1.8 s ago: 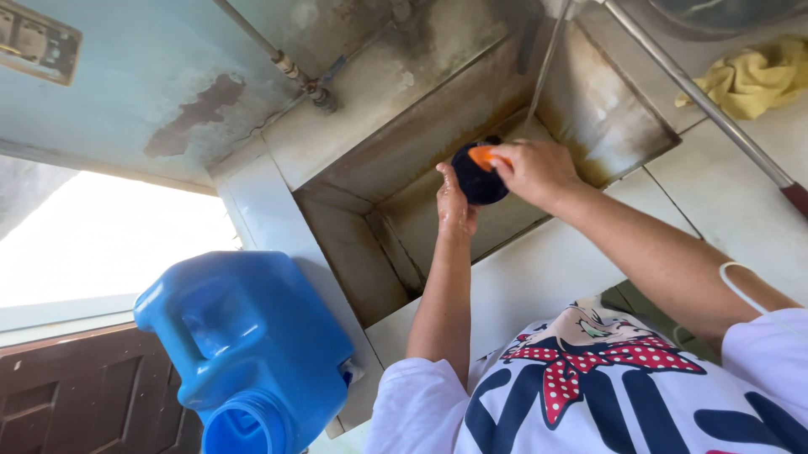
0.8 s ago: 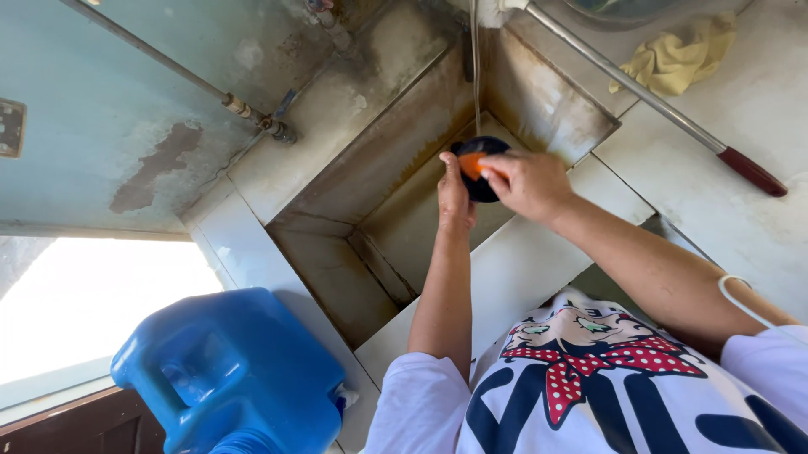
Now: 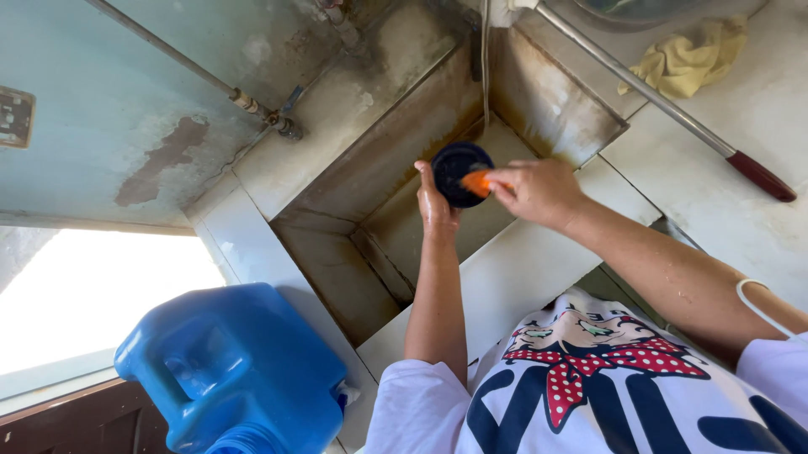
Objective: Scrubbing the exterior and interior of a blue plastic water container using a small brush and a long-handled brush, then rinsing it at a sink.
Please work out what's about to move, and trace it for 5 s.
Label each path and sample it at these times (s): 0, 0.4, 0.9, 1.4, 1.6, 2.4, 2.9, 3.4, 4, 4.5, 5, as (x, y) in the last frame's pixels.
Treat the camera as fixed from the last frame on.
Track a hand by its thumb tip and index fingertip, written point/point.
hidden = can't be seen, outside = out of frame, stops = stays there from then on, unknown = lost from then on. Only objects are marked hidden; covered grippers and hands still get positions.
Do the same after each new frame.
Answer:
dark blue round lid: (461, 174) (467, 176) (486, 174) (463, 170) (477, 169) (517, 147) (493, 151) (457, 176) (452, 181) (436, 183) (441, 189)
small orange scrub brush: (495, 184) (496, 159) (495, 133) (485, 182) (503, 146) (590, 10) (541, 36) (489, 129) (485, 150) (490, 186) (477, 202)
left hand: (415, 162)/(448, 161) (433, 166)/(453, 153) (459, 168)/(477, 161) (420, 167)/(455, 154) (430, 163)/(460, 152) (523, 144)/(516, 144) (507, 156)/(494, 150) (472, 181)/(462, 179) (464, 189)/(453, 188) (398, 176)/(417, 168) (413, 187)/(436, 178)
right hand: (493, 189)/(490, 180) (492, 202)/(492, 160) (484, 150)/(486, 125) (483, 187)/(479, 177) (504, 149)/(500, 138) (595, 5)/(589, 3) (535, 40)/(537, 32) (481, 141)/(483, 136) (475, 155)/(479, 146) (485, 192)/(489, 181) (474, 202)/(476, 191)

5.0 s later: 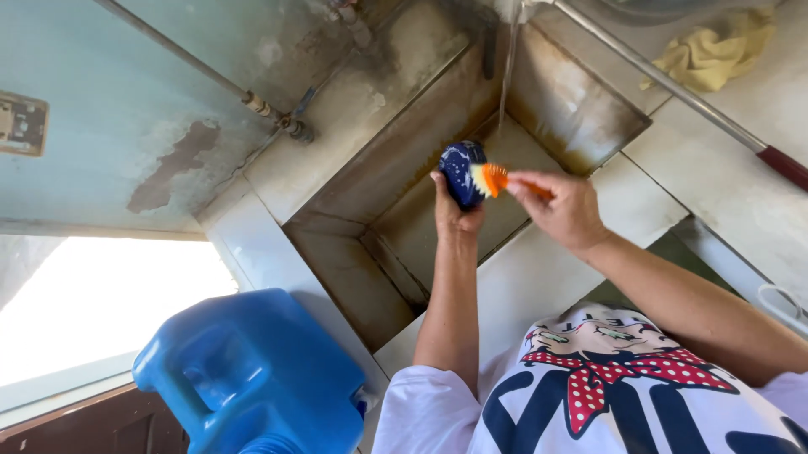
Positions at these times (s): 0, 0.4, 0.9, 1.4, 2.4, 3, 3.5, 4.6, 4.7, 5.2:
dark blue round lid: (462, 173) (454, 167) (470, 160) (469, 161) (456, 146) (467, 194) (504, 183) (490, 154) stops
small orange scrub brush: (515, 184) (502, 190) (531, 139) (518, 178) (536, 157) (473, 166) (525, 163) (529, 175) (549, 144) (520, 169)
left hand: (432, 173)/(456, 162) (429, 178)/(455, 157) (443, 165)/(456, 160) (425, 168)/(456, 152) (415, 149)/(442, 143) (417, 186)/(439, 172) (467, 159)/(486, 175) (493, 175)/(488, 171) (492, 177)/(489, 174) (486, 180)/(481, 177)
right hand: (512, 184)/(512, 172) (502, 193)/(502, 181) (524, 147)/(524, 137) (516, 177)/(517, 164) (532, 167)/(531, 155) (471, 176)/(472, 164) (524, 164)/(524, 152) (523, 180)/(523, 168) (538, 151)/(542, 142) (519, 163)/(524, 152)

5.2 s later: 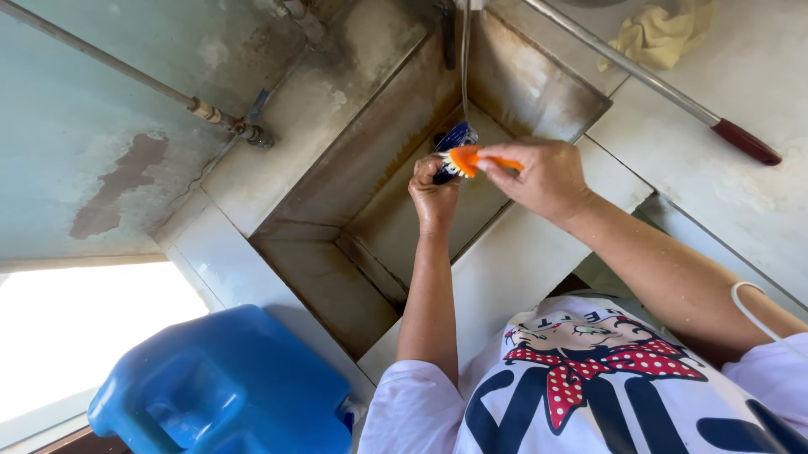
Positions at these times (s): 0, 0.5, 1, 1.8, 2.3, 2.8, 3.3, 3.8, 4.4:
dark blue round lid: (456, 144) (458, 152) (460, 149) (473, 146) (454, 172) (447, 166) (453, 151) (479, 69) (484, 54)
small orange scrub brush: (486, 160) (500, 140) (481, 168) (500, 138) (495, 183) (531, 172) (516, 162) (552, 75) (554, 35)
left hand: (457, 169)/(450, 166) (419, 158)/(444, 143) (420, 155)/(445, 140) (433, 152)/(456, 140) (418, 161)/(438, 148) (416, 146)/(428, 137) (437, 134)/(451, 122) (446, 77)/(477, 58) (462, 73)/(484, 55)
right hand: (485, 154)/(490, 142) (494, 152)/(497, 141) (482, 172)/(478, 155) (501, 145)/(503, 132) (497, 179)/(500, 167) (529, 164)/(532, 151) (517, 162)/(516, 148) (538, 90)/(540, 80) (542, 56)/(540, 47)

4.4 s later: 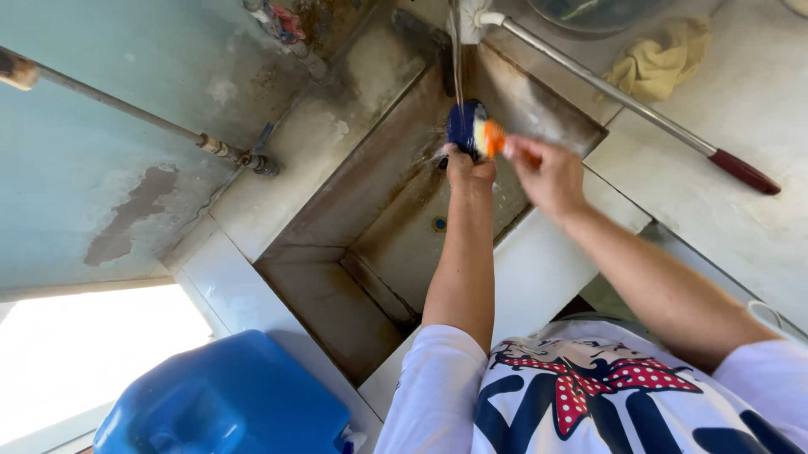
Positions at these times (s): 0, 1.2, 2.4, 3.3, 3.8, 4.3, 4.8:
dark blue round lid: (467, 127) (458, 140) (459, 161) (457, 169) (453, 143) (463, 156) (454, 151)
small orange scrub brush: (511, 146) hidden (536, 93) stops
left hand: (448, 144)/(467, 128) (452, 135)/(451, 138) (426, 150)/(453, 145) (419, 147)/(442, 128) (437, 129)/(427, 114) (428, 161)/(457, 148) (443, 155)/(431, 139)
right hand: (511, 146)/(510, 137) (593, 59)/(602, 19) (460, 187)/(454, 184) (459, 191)/(449, 161) (450, 129)/(434, 138) (463, 202)/(456, 177) (462, 176)/(456, 178)

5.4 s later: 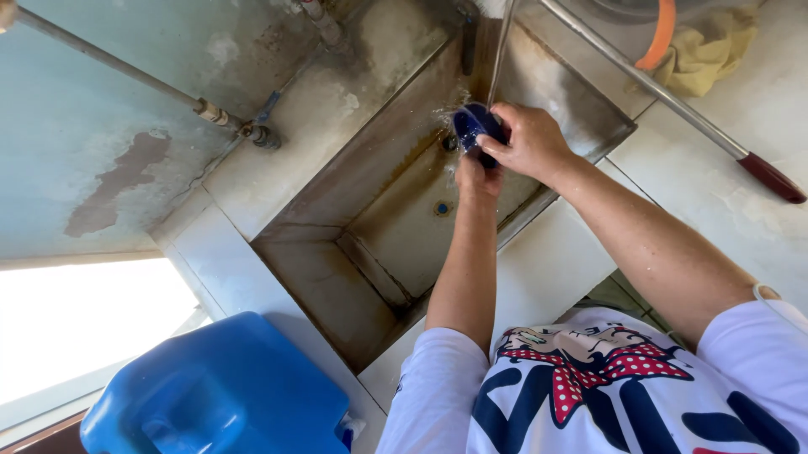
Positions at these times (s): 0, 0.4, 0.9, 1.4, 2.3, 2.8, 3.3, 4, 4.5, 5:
dark blue round lid: (478, 132) (485, 129) (486, 145) (469, 107) (489, 125) (464, 115) (493, 130) (482, 129) (473, 130) (471, 130)
left hand: (474, 143)/(480, 133) (469, 127)/(463, 126) (512, 91)/(508, 75) (463, 131)/(477, 112) (446, 125)/(471, 120) (453, 104)/(456, 84) (452, 137)/(487, 129) (476, 136)/(466, 121) (462, 146)/(453, 136) (457, 137)/(450, 132)
right hand: (481, 140)/(489, 114) (485, 162)/(489, 126) (509, 109)/(490, 126) (467, 113)/(467, 120) (491, 163)/(469, 148) (465, 125)/(456, 118) (503, 168)/(496, 165) (500, 165)/(483, 143) (498, 159)/(484, 157) (487, 156)/(478, 142)

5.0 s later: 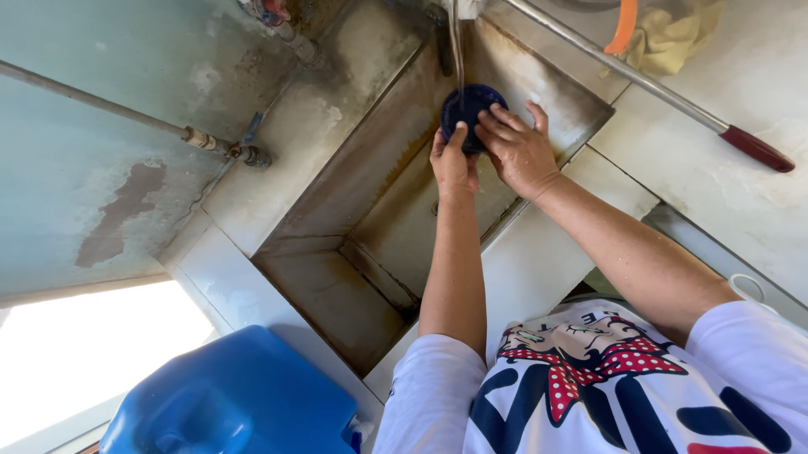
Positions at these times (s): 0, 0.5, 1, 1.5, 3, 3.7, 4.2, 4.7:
dark blue round lid: (472, 119) (471, 125) (473, 135) (538, 96) outside hidden hidden hidden
blue plastic water container with handle: (234, 396) (234, 396) (234, 396) (234, 396) (234, 396) (234, 396) (251, 320) (299, 270)
left hand: (460, 124)/(453, 118) (462, 124)/(454, 99) (465, 145)/(463, 131) (528, 138)/(521, 122) (631, 151)/(595, 125) (351, 317)/(321, 296) (173, 381)/(111, 373) (215, 428)/(159, 353)
right hand: (490, 146)/(480, 130) (477, 128)/(475, 126) (483, 158)/(486, 156) (544, 141)/(532, 120) (641, 178)/(642, 146) (342, 342)/(331, 319) (209, 400)/(198, 369) (300, 436)/(275, 407)

